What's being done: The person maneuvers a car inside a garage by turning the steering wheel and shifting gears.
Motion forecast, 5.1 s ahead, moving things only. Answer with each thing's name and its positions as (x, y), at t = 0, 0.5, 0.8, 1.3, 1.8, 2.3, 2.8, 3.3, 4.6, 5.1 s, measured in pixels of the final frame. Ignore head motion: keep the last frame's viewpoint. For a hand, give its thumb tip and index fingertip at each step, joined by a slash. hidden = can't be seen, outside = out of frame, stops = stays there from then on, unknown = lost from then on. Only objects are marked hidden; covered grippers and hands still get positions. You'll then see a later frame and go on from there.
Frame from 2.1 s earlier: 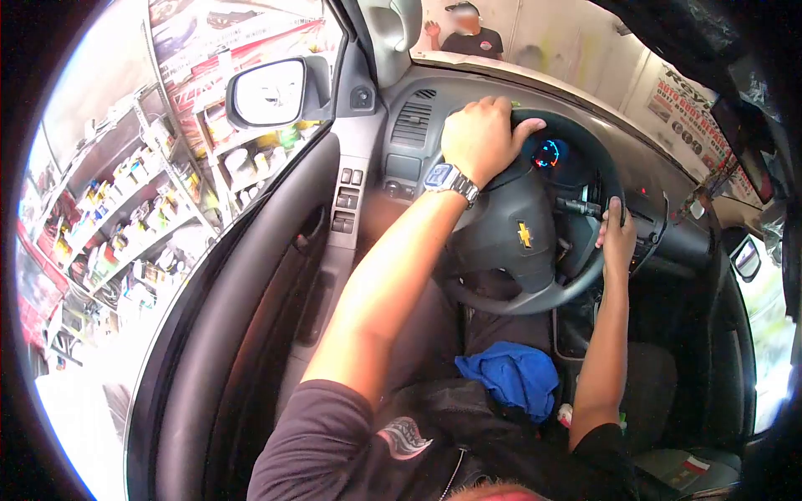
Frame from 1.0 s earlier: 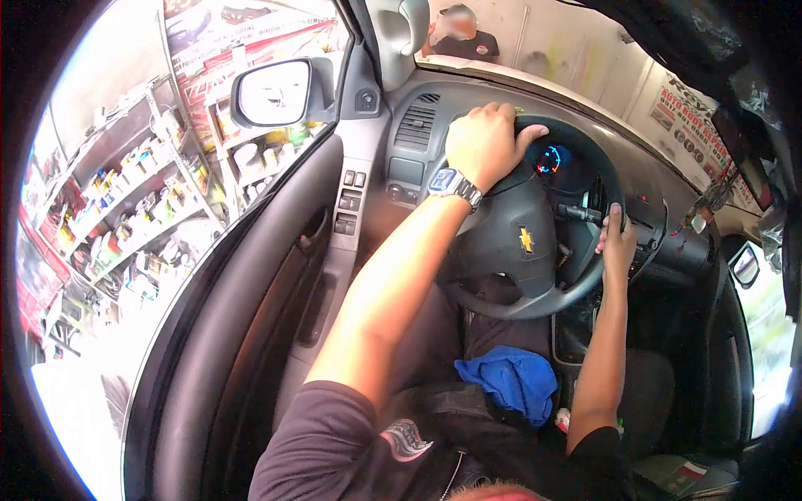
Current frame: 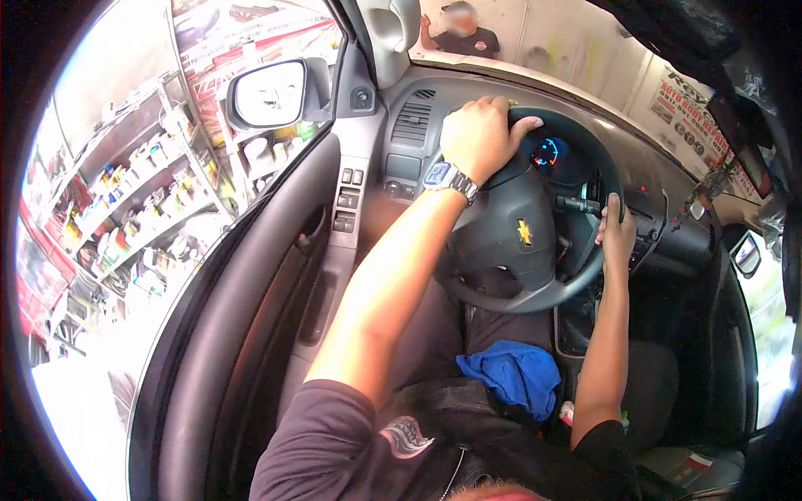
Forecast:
black Chevrolet steering wheel: (525, 210) (513, 208) (523, 204) (508, 199) (510, 192) (510, 196) (531, 195) (532, 193) (514, 187) (512, 188)
small lime-green wrapper: (513, 103) hidden hidden hidden hidden hidden hidden hidden (453, 236) (481, 261)
left hand: (536, 123)/(502, 116) (503, 332)/(500, 332) (582, 111)/(568, 93) (493, 302)/(494, 314) (537, 122)/(524, 104) (421, 217)/(418, 213) (439, 204)/(436, 198) (464, 134)/(450, 139) (458, 241)/(459, 242) (488, 262)/(495, 260)
right hand: (613, 194)/(604, 213) (555, 96)/(555, 117) (394, 261)/(387, 230) (549, 109)/(557, 101) (406, 265)/(398, 252) (538, 250)/(554, 211) (573, 116)/(580, 124) (560, 111)/(571, 113) (529, 84)/(543, 91) (486, 87)/(510, 91)

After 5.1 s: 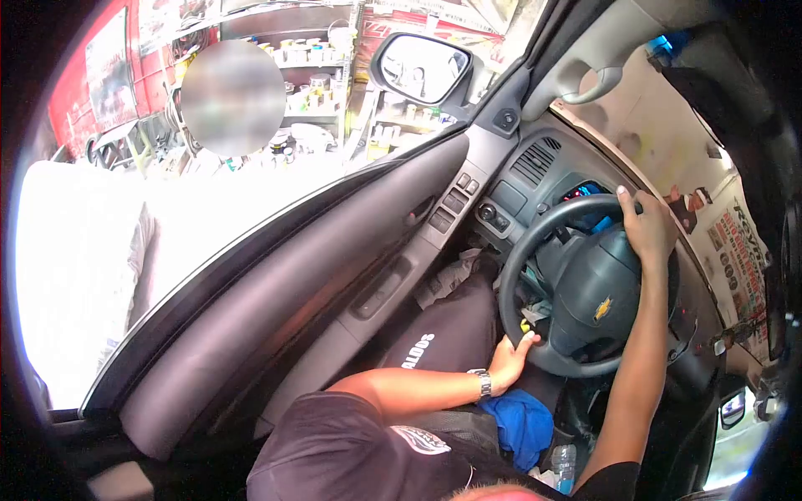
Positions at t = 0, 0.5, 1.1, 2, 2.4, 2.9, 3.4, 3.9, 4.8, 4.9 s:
black Chevrolet steering wheel: (589, 286) (595, 287) (594, 285) (598, 282) (576, 266) (585, 272) (582, 270) (589, 275) (619, 315) (623, 345)
small lime-green wrapper: (525, 327) hidden hidden hidden (665, 397) hidden hidden hidden hidden hidden
left hand: (530, 332)/(535, 334) (557, 382)/(551, 392) (537, 345)/(540, 348) (540, 366)/(538, 379) (658, 429)/(659, 399) (657, 428)/(665, 397) (656, 431)/(672, 397) (648, 432)/(672, 390) (636, 438)/(679, 381) (648, 443)/(692, 387)
right hand: (622, 190)/(636, 205) (558, 200)/(576, 201) (510, 245)/(517, 239) (507, 254)/(514, 245) (481, 233)/(486, 221) (503, 251)/(508, 231) (498, 246)/(503, 230) (509, 252)/(506, 235) (508, 256)/(500, 231) (507, 254)/(499, 229)

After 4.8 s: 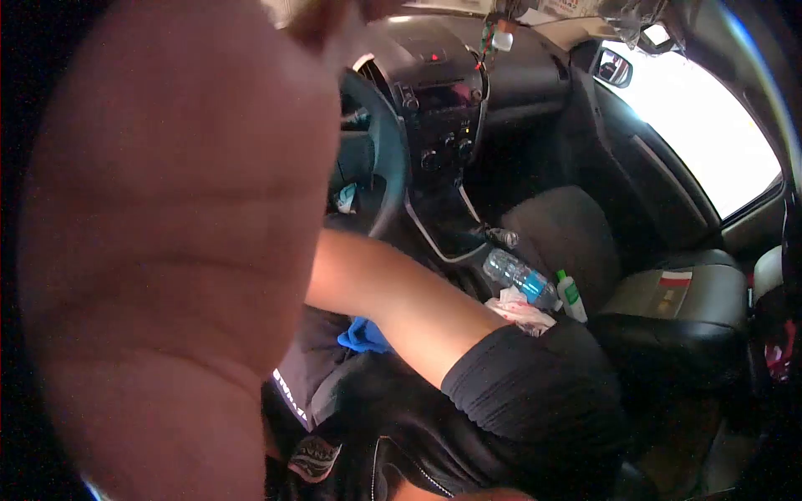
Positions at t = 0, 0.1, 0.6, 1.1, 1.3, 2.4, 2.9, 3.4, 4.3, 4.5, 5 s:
black Chevrolet steering wheel: (351, 160) (389, 175) (209, 134) (291, 156) (295, 156) (301, 152) (298, 149) (315, 136) (278, 144) (288, 139) (300, 131)
small lime-green wrapper: hidden hidden hidden hidden hidden (278, 239) hidden hidden (181, 118) (180, 162) (182, 166)
left hand: (268, 440)/(201, 334) (295, 436)/(229, 311) (581, 338)/(604, 192) (257, 71)/(240, 81) (222, 105)/(210, 121) (285, 247)/(291, 241) (235, 220)/(244, 218) (438, 28)/(432, 21) (205, 132)/(182, 127) (207, 168)/(178, 162) (209, 173)/(187, 173)
right hand: (197, 271)/(177, 264) (196, 271)/(175, 264) (199, 258)/(173, 252) (215, 259)/(182, 250) (262, 275)/(257, 261) (351, 61)/(383, 45) (394, 84)/(406, 91) outside/(296, 12) (230, 62)/(260, 38) (303, 38)/(321, 17) (382, 60)/(403, 42)

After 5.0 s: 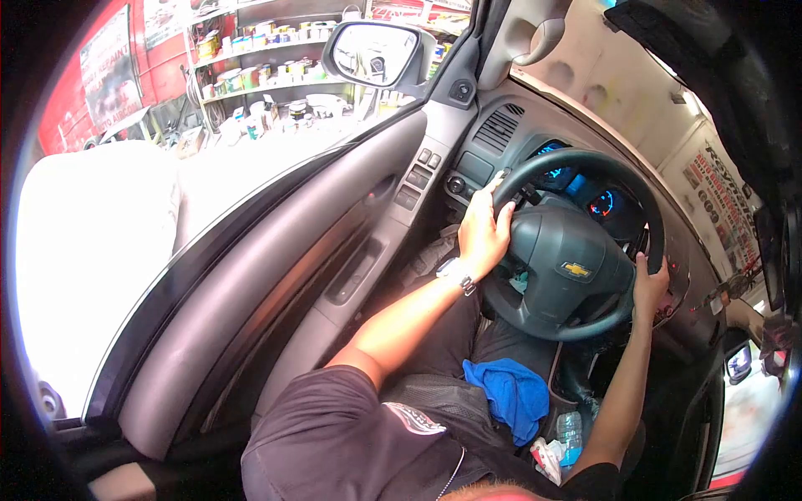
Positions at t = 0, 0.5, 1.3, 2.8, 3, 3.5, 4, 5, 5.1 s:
black Chevrolet steering wheel: (570, 245) (572, 246) (576, 245) (552, 235) (563, 243) (570, 244) (586, 255) (572, 246) (571, 245)
gear shift lever: (590, 403) (590, 403) hidden (615, 378) (619, 358) (615, 355) hidden hidden (609, 366)
small lime-green wrapper: (500, 174) (503, 172) (505, 172) hidden hidden hidden hidden hidden (608, 248)
left hand: (512, 205)/(496, 181) (515, 204)/(499, 178) (517, 198)/(503, 174) (469, 225)/(480, 230) (488, 202)/(496, 216) (638, 298)/(638, 290) (481, 347)/(479, 334) (540, 369)/(535, 360) (590, 270)/(597, 261)
right hand: (641, 253)/(657, 250) (641, 256)/(658, 254) (639, 259)/(651, 257) (608, 350)/(599, 365) (613, 329)/(605, 343) (610, 331)/(604, 346) (609, 177)/(628, 176) (639, 257)/(642, 257) (627, 292)/(619, 302)

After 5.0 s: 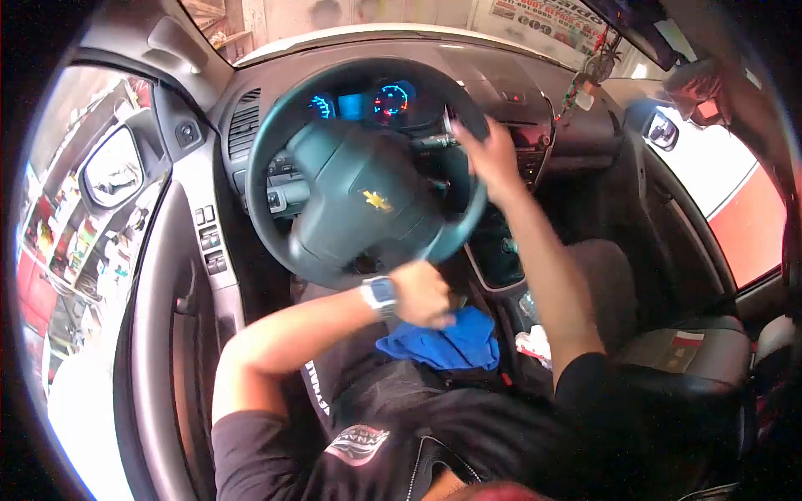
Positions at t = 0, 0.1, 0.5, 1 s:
black Chevrolet steering wheel: (368, 175) (370, 174) (377, 175) (389, 180)
left hand: (438, 308)/(426, 303) (378, 197)/(377, 182) (311, 63)/(295, 90) (321, 59)/(298, 84)
right hand: (451, 129)/(459, 124) (468, 171)/(470, 185) (468, 177)/(468, 187) (472, 178)/(469, 189)

